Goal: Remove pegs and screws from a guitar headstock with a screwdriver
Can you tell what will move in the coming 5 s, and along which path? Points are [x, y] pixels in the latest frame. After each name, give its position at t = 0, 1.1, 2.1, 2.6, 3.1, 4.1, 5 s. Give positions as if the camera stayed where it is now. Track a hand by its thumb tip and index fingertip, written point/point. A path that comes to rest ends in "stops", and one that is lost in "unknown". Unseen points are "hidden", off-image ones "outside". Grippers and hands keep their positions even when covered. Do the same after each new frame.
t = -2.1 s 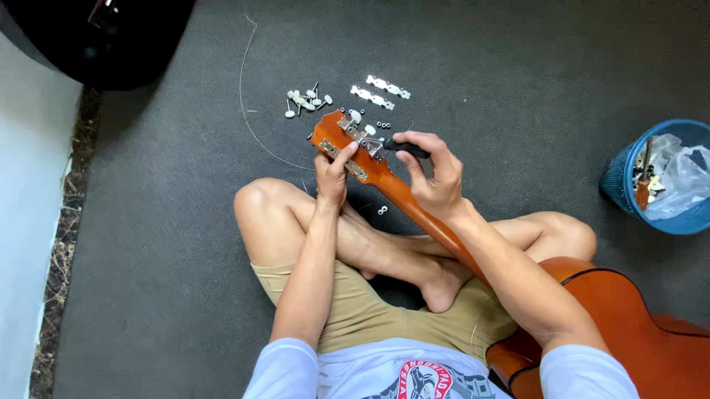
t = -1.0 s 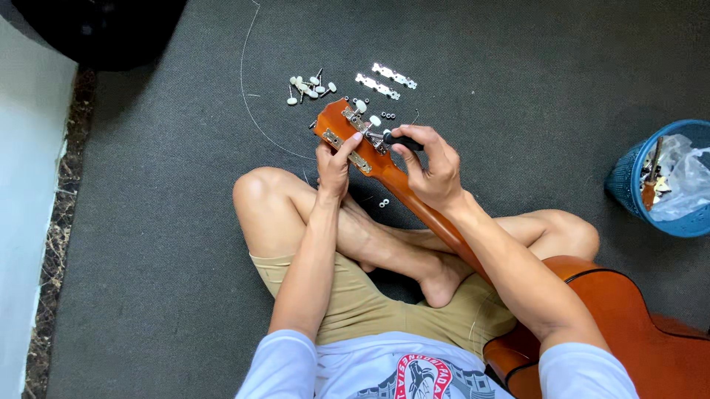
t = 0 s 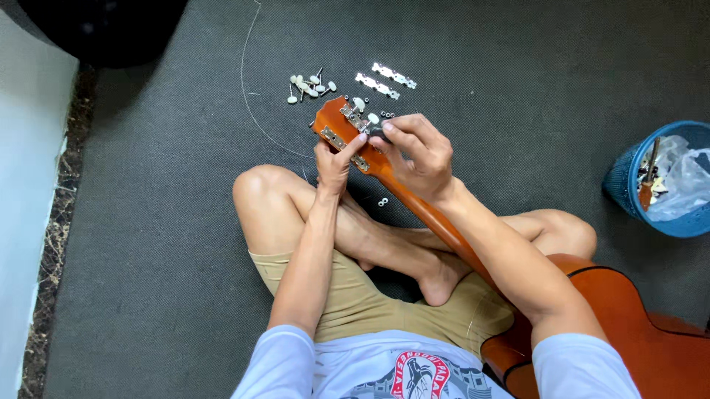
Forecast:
right hand: [374, 139]/[383, 130] [387, 138]/[390, 128] [391, 136]/[392, 130] [385, 139]/[386, 134] [390, 134]/[394, 127] [383, 137]/[395, 133] [393, 130]/[393, 122]

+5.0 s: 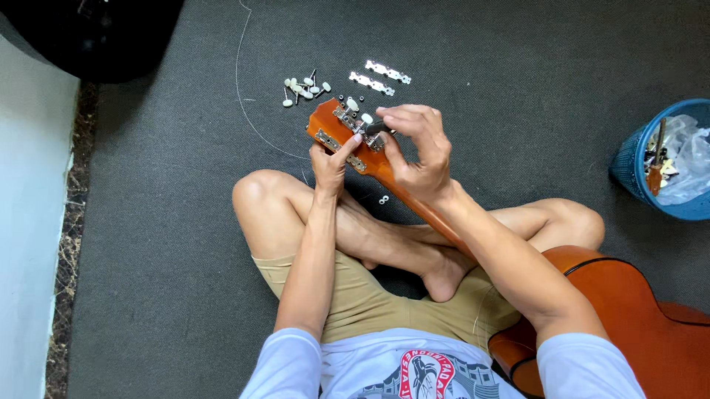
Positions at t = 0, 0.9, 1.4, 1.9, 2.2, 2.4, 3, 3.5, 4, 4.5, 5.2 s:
black-handled screwdriver: [376, 129] [374, 130] [372, 134] [372, 134] [374, 131] [373, 131] [375, 130] [374, 132] [373, 132] [376, 128] [392, 128]
right hand: [381, 130]/[380, 123] [376, 136]/[378, 128] [370, 142]/[377, 136] [375, 140]/[378, 137] [377, 136]/[379, 129] [378, 134]/[381, 129] [376, 135]/[380, 129] [371, 139]/[377, 132] [372, 139]/[373, 134] [374, 135]/[385, 129] [381, 133]/[384, 129]

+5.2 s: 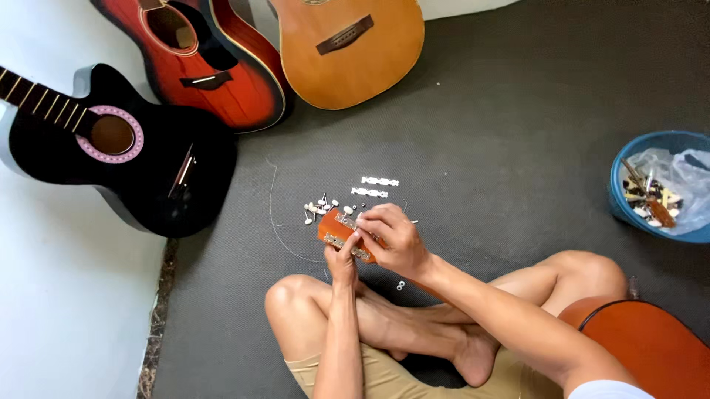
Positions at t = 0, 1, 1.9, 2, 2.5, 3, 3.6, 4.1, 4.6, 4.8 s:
orange acoustic guitar: [455, 299] [436, 287] [440, 290] [440, 291] [439, 293] [436, 288] stops

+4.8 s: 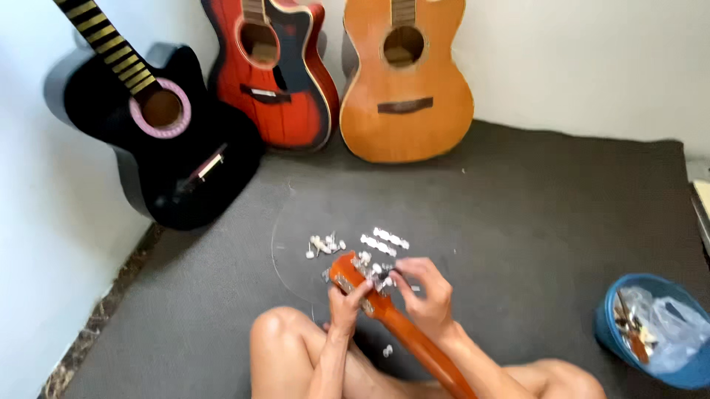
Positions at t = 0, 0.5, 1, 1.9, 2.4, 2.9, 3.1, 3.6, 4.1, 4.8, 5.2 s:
orange acoustic guitar: [435, 362] [446, 372] [448, 368] [445, 373] [441, 375] [441, 374] [439, 371] stops
black-handled screwdriver: [387, 273] [386, 273] [386, 274] [379, 278] [375, 278] [373, 278] [379, 274] [379, 272] [387, 269] [378, 282] [379, 282]
left hand: [371, 282]/[366, 276] [317, 275]/[350, 262] [328, 278]/[347, 270] [354, 288]/[351, 279] [339, 283]/[338, 275] [336, 288]/[336, 280] [340, 289]/[339, 275] [366, 284]/[338, 272] stops
right hand: [393, 274]/[398, 268] [390, 277]/[393, 272] [393, 279]/[393, 274] [385, 282]/[385, 277] [376, 284]/[375, 278] [374, 283]/[374, 277] [380, 278]/[380, 272] [383, 276]/[384, 268] [392, 267]/[392, 260] [371, 285]/[369, 279] [373, 285]/[374, 278]

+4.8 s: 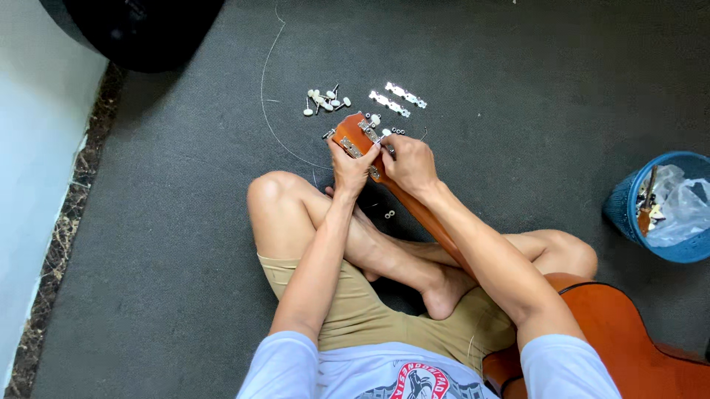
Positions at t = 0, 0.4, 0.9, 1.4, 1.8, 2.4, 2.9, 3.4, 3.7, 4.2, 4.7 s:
black-handled screwdriver: [390, 147] [392, 148] [390, 149] [425, 139] [417, 136] [435, 150] [425, 138] [418, 146] [414, 146] [410, 149] [421, 166]
small tuner gear with screw: [380, 143] [381, 144] [379, 143] [418, 136] [410, 134] [405, 131] hidden hidden hidden hidden hidden
left hand: [378, 148]/[343, 135] [378, 146]/[346, 136] [373, 143]/[348, 136] [367, 145]/[348, 142] [366, 144]/[349, 140] [369, 139]/[354, 133] [371, 136]/[360, 127] [372, 138]/[362, 127] [388, 145]/[372, 139] [393, 147]/[382, 152] [394, 150]/[383, 150]
right hand: [383, 150]/[381, 143] [384, 150]/[386, 143] [380, 149]/[384, 144] [418, 137]/[420, 134] [411, 139]/[411, 135] [421, 128]/[414, 108] [405, 132]/[404, 132] [399, 145]/[393, 140] [395, 143]/[390, 140] [394, 140]/[397, 154] [405, 130]/[407, 141]

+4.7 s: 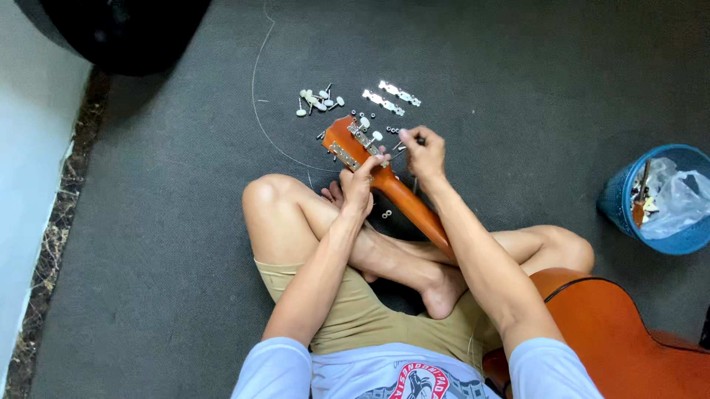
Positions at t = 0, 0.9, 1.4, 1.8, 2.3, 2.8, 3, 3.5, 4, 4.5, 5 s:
orange acoustic guitar: [437, 234] [432, 227] [436, 232] [438, 237] [436, 237] [420, 222] [418, 220] [437, 231] [423, 230] stops
black-handled screwdriver: [417, 166] [418, 159] [419, 154] [391, 163] [411, 150] [362, 110] [358, 110] [403, 115] [386, 129] [375, 131] [372, 133]
white-knobbed tuning peg: [401, 143] [339, 92] stops
white-knobbed tuning peg: [374, 139] [374, 139] [374, 139] [371, 140] [377, 120] [344, 87] [336, 85] stops
left hand: [390, 151]/[378, 151] [379, 159]/[374, 157] [361, 143]/[369, 145] [364, 134]/[363, 143] [367, 136]/[363, 156] [364, 137]/[363, 151] [365, 137]/[362, 148] [364, 140]/[356, 130] [348, 143]/[346, 138] [351, 142]/[350, 135] [355, 142]/[351, 135]
right hand: [400, 130]/[402, 141] [350, 90]/[352, 81] [375, 117]/[381, 134] [370, 136]/[381, 147] [379, 108]/[386, 124] [342, 83]/[345, 90] [336, 82]/[343, 81] [407, 86]/[403, 81] [389, 120]/[388, 120] [383, 121]/[381, 121] [377, 123]/[375, 123]

